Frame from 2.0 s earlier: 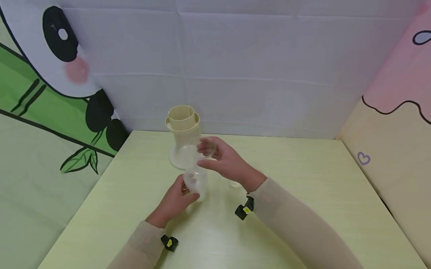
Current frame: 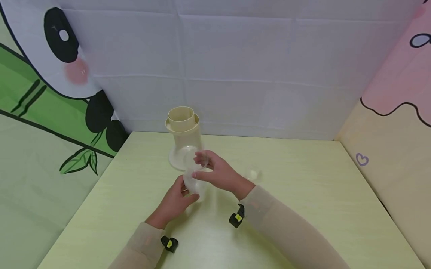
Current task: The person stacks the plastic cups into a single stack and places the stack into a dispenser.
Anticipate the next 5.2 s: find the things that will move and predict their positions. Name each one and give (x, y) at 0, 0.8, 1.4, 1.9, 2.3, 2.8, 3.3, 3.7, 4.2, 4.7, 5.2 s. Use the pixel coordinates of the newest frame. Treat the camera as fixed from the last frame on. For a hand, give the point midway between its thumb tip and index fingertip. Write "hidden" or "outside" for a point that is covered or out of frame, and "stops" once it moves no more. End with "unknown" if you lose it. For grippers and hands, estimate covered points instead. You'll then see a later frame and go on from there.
clear plastic cup: (196, 168) (195, 176) (195, 177) (195, 177) hidden hidden hidden hidden hidden hidden hidden
right hand: (189, 164) (188, 170) (188, 172) (190, 170) (196, 167) (218, 157) (241, 148) (256, 145) (264, 149) (260, 154) (255, 156)

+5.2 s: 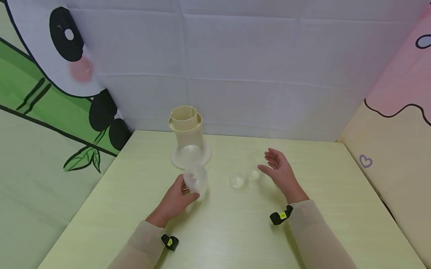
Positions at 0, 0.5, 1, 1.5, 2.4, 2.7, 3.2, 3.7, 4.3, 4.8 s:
clear plastic cup: (255, 168) (255, 168) (255, 168) (255, 167) (257, 164) (259, 161) (262, 155) (261, 151) (253, 149) (237, 153)
right hand: (257, 156) (252, 159) (249, 160) (248, 161) (251, 158) (253, 156) (255, 150) (252, 143) (246, 143) (229, 150)

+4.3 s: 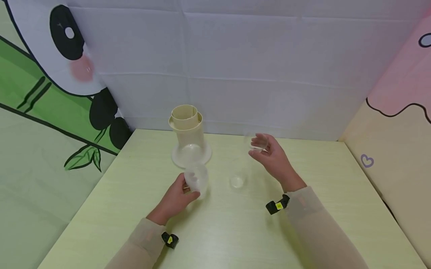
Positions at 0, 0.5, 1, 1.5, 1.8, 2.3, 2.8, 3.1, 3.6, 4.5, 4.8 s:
clear plastic cup: (254, 149) (237, 152) (221, 154) (211, 155) (205, 155) (197, 154) (195, 156) (195, 158) (201, 159) (204, 164) (202, 167)
left hand: (191, 182) (191, 182) (191, 182) (191, 182) (192, 182) (191, 182) (191, 182) (191, 182) (195, 179) (198, 175) (196, 175)
right hand: (247, 143) (229, 149) (214, 151) (204, 151) (198, 151) (190, 150) (188, 152) (188, 154) (194, 155) (198, 161) (195, 163)

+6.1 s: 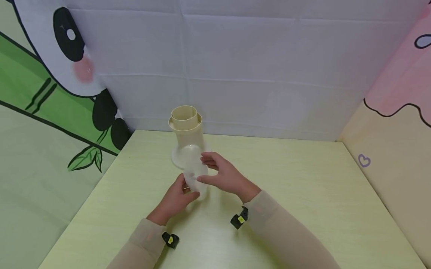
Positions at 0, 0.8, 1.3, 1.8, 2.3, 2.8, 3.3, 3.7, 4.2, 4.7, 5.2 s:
right hand: (194, 165) (217, 155) (237, 153) (244, 155) (247, 155) (241, 160) (237, 159) (234, 159) stops

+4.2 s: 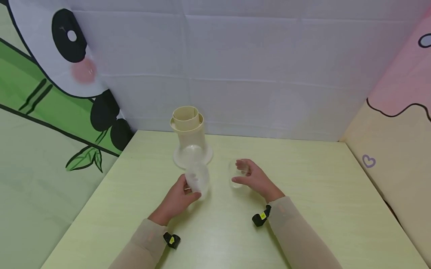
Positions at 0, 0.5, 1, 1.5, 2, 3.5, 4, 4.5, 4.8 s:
clear plastic cup: (238, 174) (239, 174) (240, 173) (240, 171) (239, 167) (209, 148) (201, 152) (200, 157) (198, 160)
right hand: (229, 169) (230, 168) (230, 167) (231, 164) (229, 161) (198, 145) (190, 150) (189, 155) (189, 157)

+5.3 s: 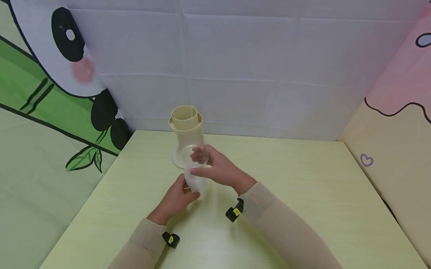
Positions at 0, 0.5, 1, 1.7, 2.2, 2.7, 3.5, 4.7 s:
clear plastic cup: (196, 163) (197, 164) (197, 170) (197, 174) (196, 174) hidden hidden hidden
right hand: (187, 160) (188, 161) (188, 166) (191, 171) (193, 171) (195, 172) (197, 177) (194, 178)

